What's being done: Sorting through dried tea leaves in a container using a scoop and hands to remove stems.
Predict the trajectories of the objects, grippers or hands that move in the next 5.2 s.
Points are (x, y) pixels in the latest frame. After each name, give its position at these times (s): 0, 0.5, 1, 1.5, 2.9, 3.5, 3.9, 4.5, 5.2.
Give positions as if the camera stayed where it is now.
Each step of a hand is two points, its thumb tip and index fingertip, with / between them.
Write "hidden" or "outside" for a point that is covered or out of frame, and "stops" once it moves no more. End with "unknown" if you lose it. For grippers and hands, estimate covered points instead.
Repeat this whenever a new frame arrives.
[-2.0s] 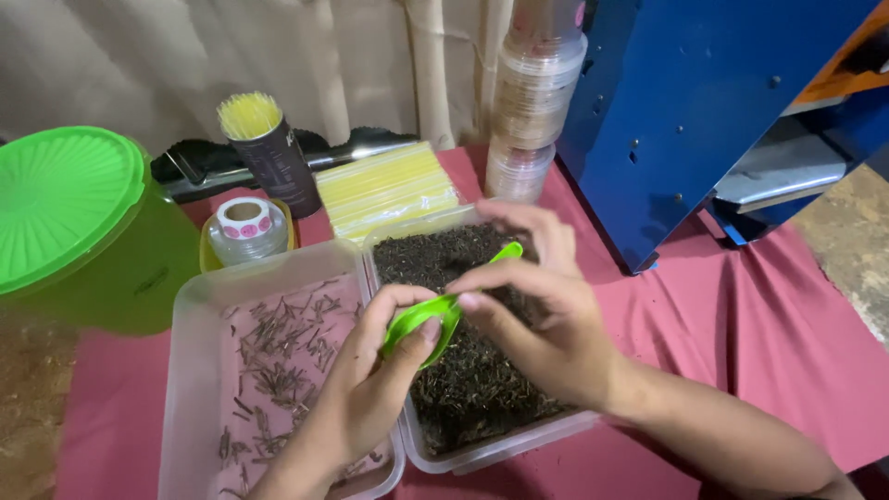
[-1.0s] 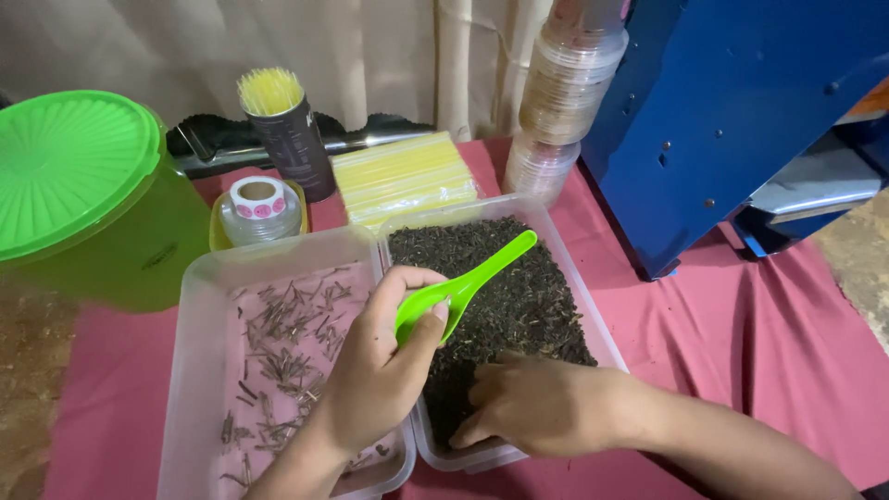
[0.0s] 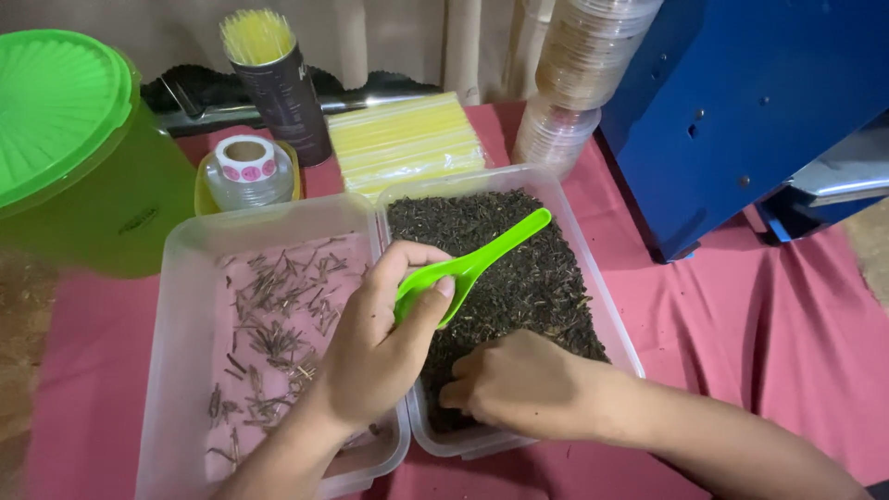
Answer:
green plastic scoop: (465, 268) (456, 265) (450, 263) (448, 262) (455, 263) (460, 269) (481, 303) (465, 271) (458, 266)
left hand: (448, 283)/(453, 277) (432, 273)/(446, 274) (427, 270)/(442, 273) (439, 280)/(439, 271) (438, 279)/(440, 269) (436, 274)/(450, 286) (461, 301)/(487, 307) (445, 282)/(454, 276) (437, 277)/(448, 272)
right hand: (469, 405)/(474, 408) (453, 403)/(446, 393) (478, 346)/(474, 330) (495, 320)/(478, 316) (456, 377)/(453, 366) (481, 361)/(495, 355) (480, 316)/(498, 314) (513, 368)/(523, 366) (472, 362)/(488, 360)

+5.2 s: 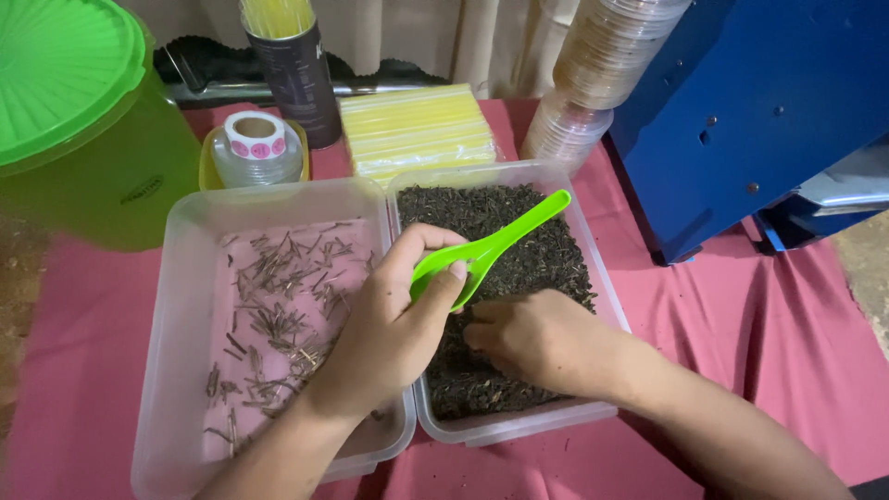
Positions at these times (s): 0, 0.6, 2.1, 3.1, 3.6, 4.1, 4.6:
green plastic scoop: (481, 254) (483, 255) (478, 249) (484, 252) (491, 265) (502, 281) (495, 289)
left hand: (462, 264)/(469, 260) (463, 267)/(471, 263) (456, 261)/(465, 252) (465, 263)/(470, 258) (480, 284)/(479, 270) (469, 298)/(486, 283) (479, 301)/(496, 289)
right hand: (480, 353)/(496, 352) (463, 406)/(475, 402) (486, 386)/(484, 380) (489, 383)/(510, 368) (526, 350)/(547, 351) (541, 309)/(550, 314) (521, 316)/(535, 318)

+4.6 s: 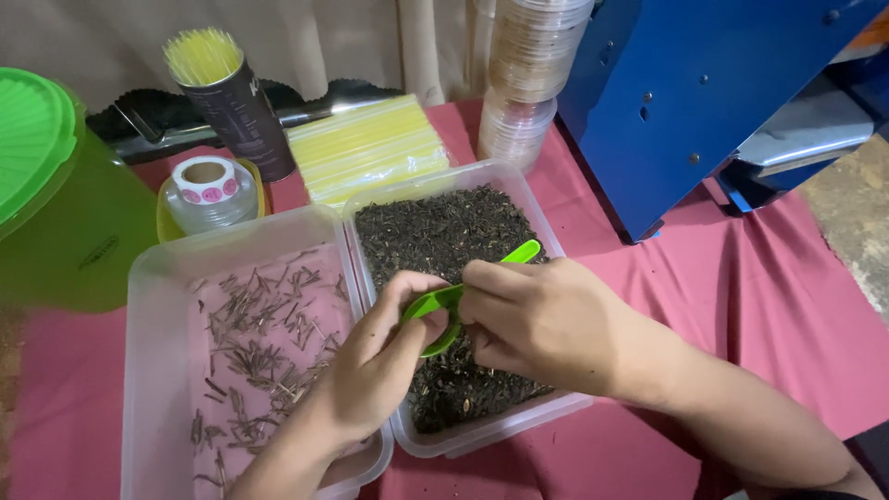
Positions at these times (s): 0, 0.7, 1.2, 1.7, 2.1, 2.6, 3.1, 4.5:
green plastic scoop: (449, 299) (446, 307) (445, 302) (438, 274) (433, 273) (431, 273) (425, 272) (421, 277)
left hand: (433, 313)/(450, 298) (432, 303)/(458, 305) (432, 304)/(454, 307) (423, 293)/(432, 285) (420, 292)/(424, 286) (419, 291)/(425, 285) (413, 293)/(414, 271) (409, 303)/(416, 282)
right hand: (472, 323)/(485, 323) (455, 319)/(482, 328) (453, 318)/(463, 319) (505, 396)/(487, 400) (513, 382)/(480, 373) (468, 352)/(487, 350) (435, 358)/(439, 349) (442, 353)/(429, 354)

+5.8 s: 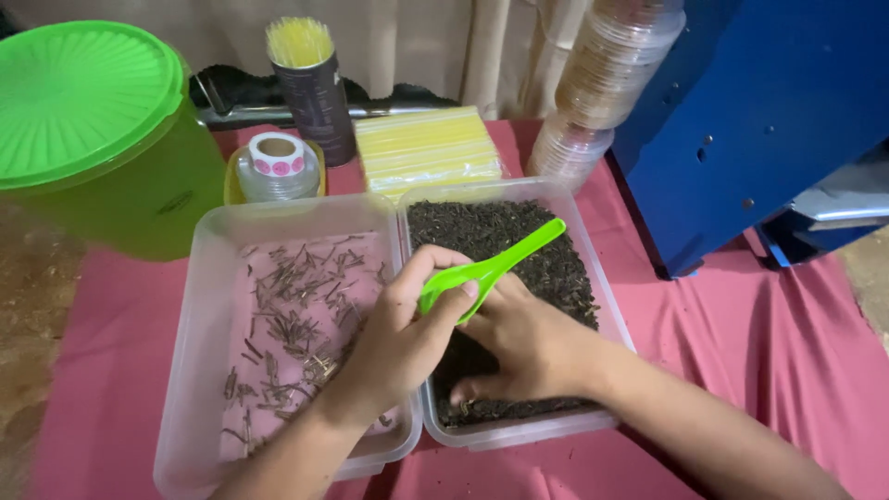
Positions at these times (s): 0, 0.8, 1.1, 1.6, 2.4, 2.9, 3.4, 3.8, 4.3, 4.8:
right hand: (452, 407)/(442, 319) (440, 355)/(451, 323) (451, 344)/(452, 328) (453, 337)/(444, 320) (451, 379)/(445, 321) (453, 330)/(458, 305) (459, 300)/(463, 283) (490, 260)/(510, 282) (510, 364)/(515, 346) (492, 386)/(494, 371)

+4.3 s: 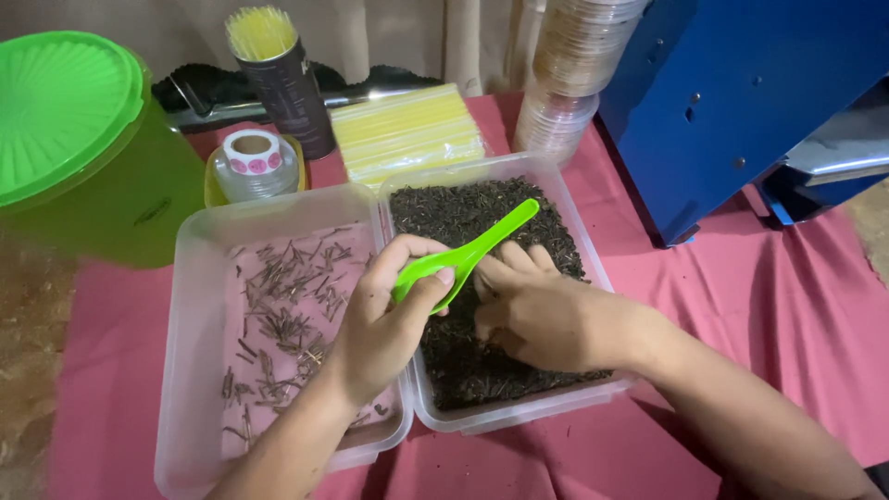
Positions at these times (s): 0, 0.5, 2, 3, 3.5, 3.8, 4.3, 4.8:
green plastic scoop: (461, 260) (463, 262) (470, 267) (460, 295) (471, 270) (472, 270) (477, 275) (477, 278)
left hand: (448, 275)/(455, 263) (450, 275)/(459, 258) (456, 283)/(462, 270) (450, 271)/(471, 290) (444, 266)/(460, 289) (447, 267)/(460, 284) (465, 281)/(467, 284) (470, 291)/(467, 284)
right hand: (499, 346)/(504, 328) (485, 369)/(487, 354) (506, 349)/(515, 338) (478, 285)/(467, 290) (531, 327)/(540, 323) (545, 326)/(557, 331) (539, 318)/(529, 315) (570, 338)/(544, 331)

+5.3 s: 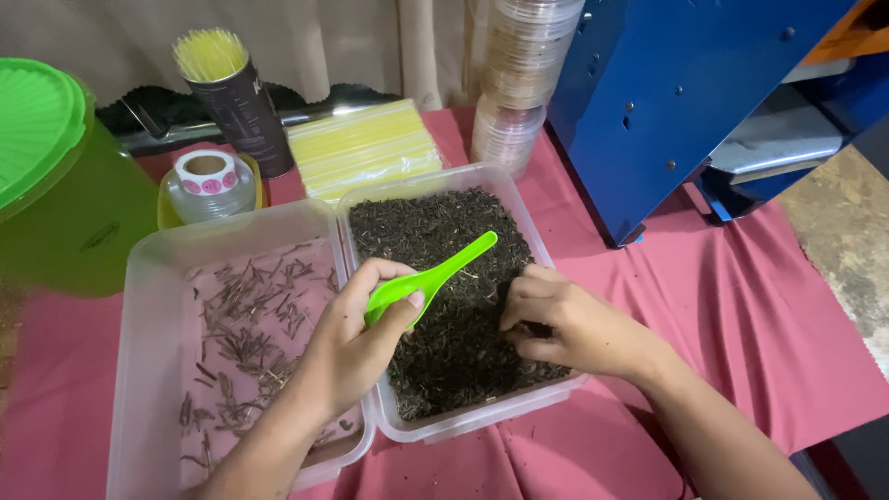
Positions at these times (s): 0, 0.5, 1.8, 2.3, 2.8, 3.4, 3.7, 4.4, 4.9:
green plastic scoop: (426, 282) (426, 281) (428, 282) (426, 280) (424, 281) (425, 281) (428, 283) (428, 284) (410, 296)
left hand: (421, 297)/(421, 290) (417, 296)/(415, 285) (419, 303)/(420, 286) (416, 300)/(418, 283) (414, 296)/(416, 281) (417, 298)/(419, 284) (416, 299)/(418, 286) (410, 285)/(420, 298) (391, 280)/(416, 301)
right hand: (508, 345)/(505, 333) (508, 344)/(514, 340) (543, 352)/(521, 381) (502, 336)/(459, 333) (473, 323)/(437, 307) (491, 366)/(505, 364) (497, 374)/(512, 364) (521, 336)/(521, 336) (417, 301)/(395, 301)

